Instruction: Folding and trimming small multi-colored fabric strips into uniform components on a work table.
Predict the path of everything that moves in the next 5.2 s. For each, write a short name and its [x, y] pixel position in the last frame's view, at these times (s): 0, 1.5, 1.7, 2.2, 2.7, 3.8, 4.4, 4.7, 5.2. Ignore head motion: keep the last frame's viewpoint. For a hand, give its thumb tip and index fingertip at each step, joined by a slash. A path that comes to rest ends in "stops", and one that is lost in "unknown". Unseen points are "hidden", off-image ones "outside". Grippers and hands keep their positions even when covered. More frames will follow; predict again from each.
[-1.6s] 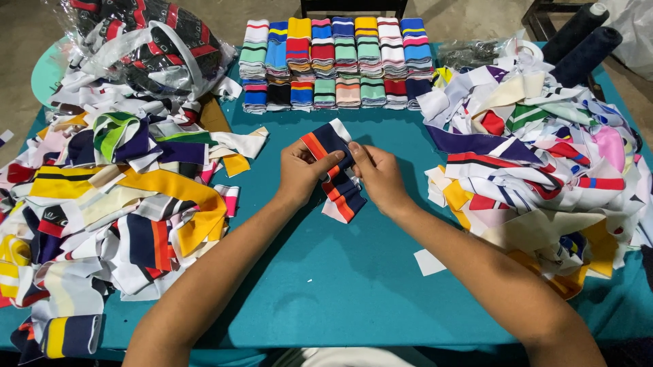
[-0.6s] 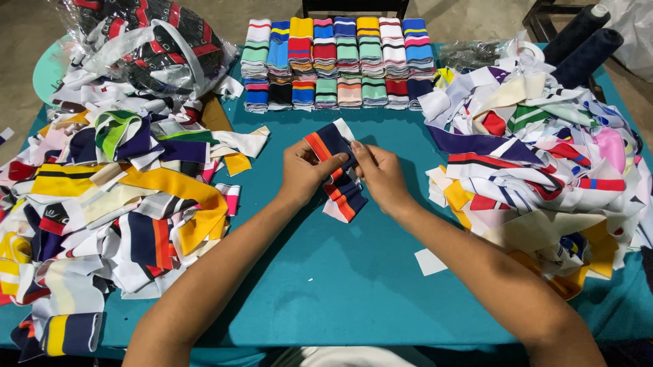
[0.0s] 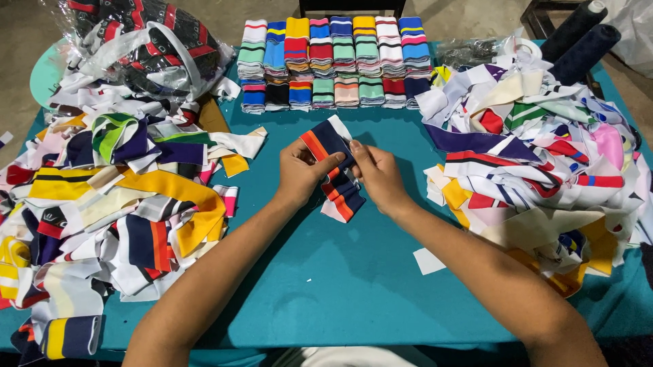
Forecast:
left hand: [343, 152]/[331, 149] [345, 152]/[331, 147] [347, 154]/[334, 148] [347, 153]/[334, 148] [350, 154]/[335, 151] [356, 164]/[343, 152] [356, 163]/[341, 152] [358, 169]/[345, 154] [358, 169]/[345, 152]
right hand: [352, 139]/[352, 173] [352, 138]/[357, 174] [352, 139]/[355, 173] [354, 139]/[359, 172] [355, 139]/[361, 173] [357, 138]/[364, 171] stops

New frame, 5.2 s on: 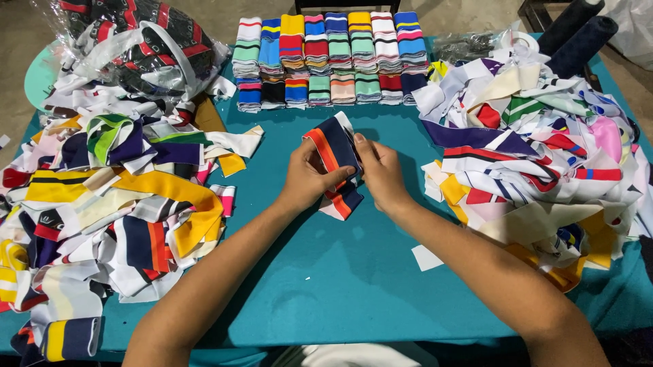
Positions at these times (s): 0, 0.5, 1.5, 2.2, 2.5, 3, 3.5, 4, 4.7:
navy fabric strip with orange and white stripes: [336, 163] [339, 165] [335, 165] [323, 167] [335, 172] stops
small black thread snips: [355, 143] [356, 142] [375, 127] [354, 163] [363, 147] [362, 146] [369, 140] [365, 141] [364, 155]
left hand: [354, 167]/[341, 150] [358, 174]/[347, 153] [362, 178]/[348, 151] [311, 130]/[322, 120] [306, 126]/[325, 126] [337, 143]/[330, 172] [351, 154]/[340, 157] [333, 146]/[329, 162] [339, 144]/[331, 159]
right hand: [357, 133]/[363, 169] [358, 132]/[362, 167] [367, 126]/[361, 134] [321, 175]/[332, 178] [335, 152]/[343, 157] [339, 154]/[346, 158] [348, 146]/[348, 146] [347, 147]/[347, 148] [342, 166]/[351, 174]

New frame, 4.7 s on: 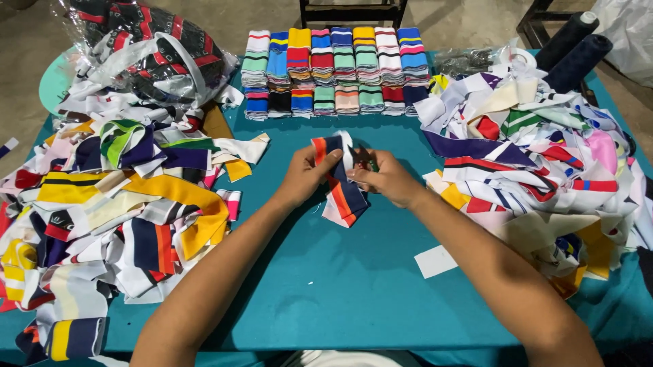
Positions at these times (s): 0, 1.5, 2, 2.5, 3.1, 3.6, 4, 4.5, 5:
navy fabric strip with orange and white stripes: [341, 179] [329, 171] [346, 177] [343, 181] [339, 180] [340, 179] [336, 179] [338, 179] [332, 177]
small black thread snips: [367, 162] [363, 165] [377, 148] [371, 154] [369, 143] [366, 149] [362, 149] [351, 155] [347, 152]
left hand: [344, 150]/[336, 165] [302, 123]/[310, 145] [342, 155]/[338, 180] [342, 153]/[342, 175] [344, 156]/[338, 162] [346, 162]/[340, 158] [341, 159]/[334, 151] [330, 147]/[323, 149] [322, 143]/[321, 151]
right hand: [346, 172]/[354, 180] [342, 175]/[352, 185] [356, 159]/[364, 163] [351, 168]/[353, 174] [354, 154]/[350, 148] [372, 139]/[355, 164] [365, 140]/[350, 143] [354, 145]/[348, 171] [353, 142]/[350, 173]

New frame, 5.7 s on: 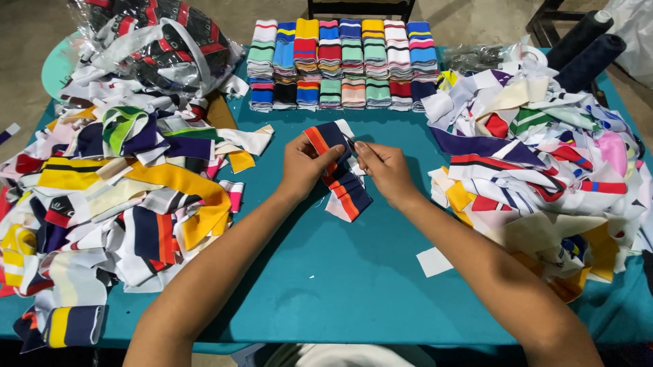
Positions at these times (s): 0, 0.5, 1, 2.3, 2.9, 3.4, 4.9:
right hand: [357, 140]/[358, 169] [354, 139]/[358, 169] [356, 140]/[356, 173] [360, 139]/[359, 169] [360, 141]/[352, 153] [359, 144]/[349, 151] [360, 135]/[365, 168]

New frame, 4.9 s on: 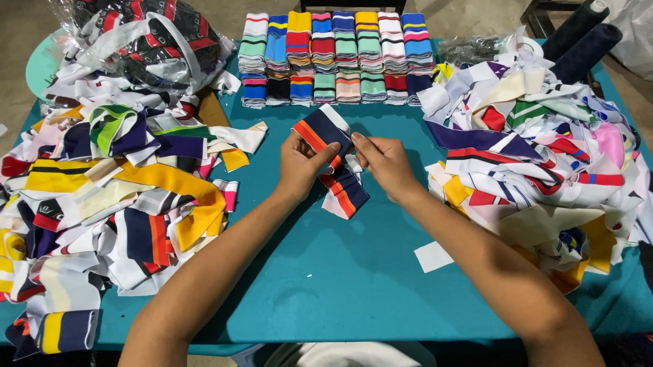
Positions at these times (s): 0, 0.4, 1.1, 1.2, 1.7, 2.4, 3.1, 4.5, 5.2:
navy fabric strip with orange and white stripes: [331, 158] [331, 159] [334, 159] [334, 160] [335, 159] [337, 160] [338, 160] [338, 161] [345, 168]
small black thread snips: [351, 138] [350, 138] [352, 137] [352, 138] [354, 136] [353, 138] [352, 138] [353, 135] [401, 128]
left hand: [336, 144]/[324, 136] [339, 149]/[327, 138] [344, 153]/[331, 143] [344, 152]/[332, 143] [347, 153]/[334, 142] [355, 153]/[342, 139] [359, 155]/[349, 142] [365, 159]/[356, 143] [346, 148]/[343, 129]
right hand: [354, 130]/[360, 165] [353, 132]/[361, 165] [353, 131]/[359, 165] [352, 131]/[358, 165] [353, 130]/[360, 166] [354, 134]/[360, 165] [354, 135]/[366, 167] [355, 132]/[367, 166] [383, 118]/[387, 135]

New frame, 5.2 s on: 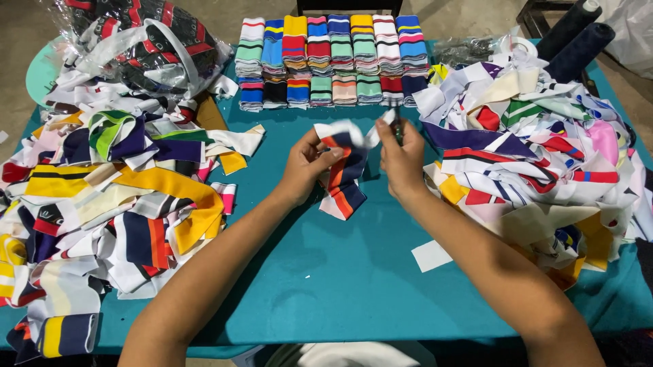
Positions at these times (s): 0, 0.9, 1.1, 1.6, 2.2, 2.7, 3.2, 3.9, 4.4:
navy fabric strip with orange and white stripes: [342, 169] [325, 151] [323, 152] [328, 153] [327, 154] [328, 153] [329, 161] stops
small black thread snips: [397, 128] [360, 138] [355, 133] [352, 137] stops
left hand: [342, 149]/[340, 130] [334, 125]/[313, 121] [342, 130]/[314, 114] [344, 144]/[333, 100] [341, 149]/[335, 100] [345, 145]/[339, 98] [330, 137]/[323, 124] [327, 135]/[319, 123] [319, 124]/[303, 109]
right hand: [378, 119]/[383, 136] [363, 118]/[369, 160] [363, 119]/[363, 156] [356, 123]/[365, 163] [357, 125]/[366, 165] [353, 123]/[365, 162] [353, 124]/[361, 165] [351, 132]/[355, 164] [356, 132]/[352, 158]

